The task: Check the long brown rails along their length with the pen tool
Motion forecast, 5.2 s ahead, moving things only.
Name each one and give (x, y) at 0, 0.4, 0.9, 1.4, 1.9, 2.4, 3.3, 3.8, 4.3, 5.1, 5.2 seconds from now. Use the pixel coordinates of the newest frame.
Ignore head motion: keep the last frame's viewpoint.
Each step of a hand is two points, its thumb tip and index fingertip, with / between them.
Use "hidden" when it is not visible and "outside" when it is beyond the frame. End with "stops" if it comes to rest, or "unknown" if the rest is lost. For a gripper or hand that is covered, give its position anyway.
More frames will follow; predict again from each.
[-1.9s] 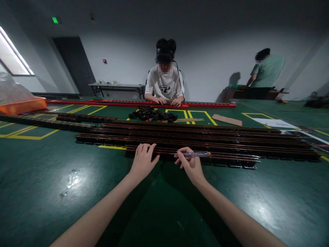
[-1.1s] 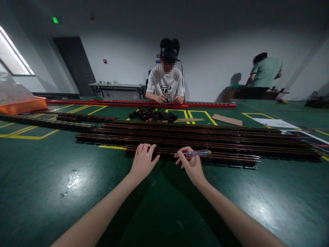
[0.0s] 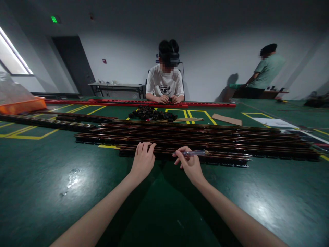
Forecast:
clear purple pen tool: (192, 154) (192, 153) (192, 154) (194, 154) (197, 154) (196, 155) (196, 156) (197, 153) stops
long brown rail: (182, 156) (179, 155) (178, 155) (178, 155) (178, 155) (178, 155) (178, 156) (177, 156) (173, 155) stops
left hand: (151, 153)/(155, 145) (149, 153)/(154, 144) (147, 154)/(156, 146) (149, 153)/(156, 146) (148, 153)/(155, 146) (151, 153)/(159, 146) (161, 155)/(161, 147) (159, 153)/(161, 147) (154, 154)/(162, 147) (163, 158)/(165, 147) (163, 157)/(165, 147)
right hand: (176, 150)/(176, 153) (176, 150)/(176, 153) (175, 151)/(175, 154) (177, 150)/(177, 154) (181, 149)/(180, 154) (180, 150)/(180, 155) (180, 153)/(179, 156) stops

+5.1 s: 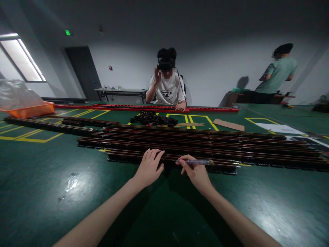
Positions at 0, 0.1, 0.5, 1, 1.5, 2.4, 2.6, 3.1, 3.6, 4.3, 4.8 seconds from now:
clear purple pen tool: (196, 162) (197, 162) (199, 162) (202, 161) (201, 162) (200, 161) (200, 162) (199, 161) (202, 160) (205, 160) (200, 162)
long brown rail: (171, 162) (171, 162) (171, 162) (171, 161) (170, 161) (166, 161) (165, 161) (161, 160) (160, 161) (160, 160) (155, 160)
left hand: (161, 163)/(164, 152) (162, 163)/(164, 152) (162, 163)/(164, 153) (162, 163)/(164, 152) (162, 162)/(162, 154) (158, 160)/(160, 151) (158, 159)/(160, 152) (154, 159)/(159, 151) (154, 159)/(159, 151) (153, 160)/(160, 151) (149, 159)/(158, 151)
right hand: (180, 159)/(179, 162) (180, 159)/(179, 163) (181, 158)/(181, 163) (185, 157)/(184, 162) (182, 158)/(182, 162) (182, 158)/(181, 162) (182, 158)/(181, 162) (181, 158)/(181, 162) (184, 157)/(183, 162) (187, 156)/(186, 161) (181, 158)/(181, 162)

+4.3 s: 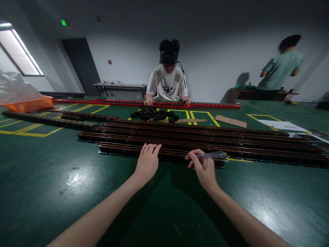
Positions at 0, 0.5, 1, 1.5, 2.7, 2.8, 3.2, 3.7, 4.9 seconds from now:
long brown rail: (161, 156) (156, 155) (156, 155) (156, 155) (150, 155) (150, 155) (150, 155) (150, 155) (147, 154)
left hand: (154, 155)/(161, 146) (150, 154)/(159, 146) (160, 157)/(162, 147) (162, 155)/(162, 148) (156, 154)/(161, 147) stops

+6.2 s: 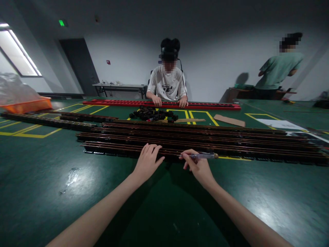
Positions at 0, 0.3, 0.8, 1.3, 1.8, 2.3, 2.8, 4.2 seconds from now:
long brown rail: (145, 154) (144, 154) (143, 153) (140, 152) (139, 153) (139, 153) stops
left hand: (163, 157)/(162, 147) (162, 156)/(161, 148) (160, 154)/(160, 147) (156, 154)/(161, 147) (154, 154)/(160, 147) stops
right hand: (183, 153)/(181, 156) (182, 154)/(180, 156) (182, 153)/(180, 156) (182, 153)/(180, 156) (183, 152)/(182, 156) (186, 151)/(184, 155) (189, 150)/(187, 155) (186, 152)/(185, 156)

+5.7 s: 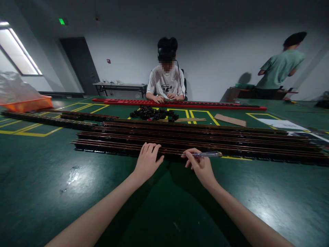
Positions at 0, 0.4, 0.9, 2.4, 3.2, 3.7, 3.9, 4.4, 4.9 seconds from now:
clear purple pen tool: (203, 155) (205, 154) (203, 154) (205, 154) (204, 154) (206, 154) (207, 154) (212, 153) (211, 158)
right hand: (185, 151)/(183, 155) (187, 151)/(185, 155) (186, 151)/(185, 155) (188, 151)/(186, 155) (187, 151)/(185, 156) (189, 150)/(188, 155) (190, 150)/(188, 155) (195, 150)/(193, 155) (195, 150)/(192, 152)

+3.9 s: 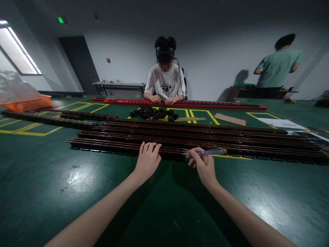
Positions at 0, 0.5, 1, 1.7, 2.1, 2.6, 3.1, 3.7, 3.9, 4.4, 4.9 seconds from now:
clear purple pen tool: (207, 153) (212, 152) (211, 157) (184, 169) (182, 167) (187, 164) (184, 165) (186, 164) stops
long brown rail: (129, 150) (129, 150) (129, 149) (135, 151) (141, 151) (158, 155) (159, 155) (176, 157) (176, 157) (188, 158) (195, 159)
left hand: (157, 153)/(160, 146) (157, 153)/(161, 146) (157, 153)/(158, 145) (164, 158)/(169, 149) (163, 158)/(170, 149) (159, 156)/(164, 148) (159, 156)/(164, 148) (161, 156)/(164, 148) stops
right hand: (190, 149)/(188, 154) (196, 150)/(193, 154) (196, 149)/(192, 151) (179, 160)/(176, 155) (181, 160)/(182, 159) (195, 161)/(188, 155) (186, 160)/(185, 157) (189, 161)/(187, 157) (192, 162)/(188, 155) (192, 163)/(189, 155) (195, 163)/(188, 156)

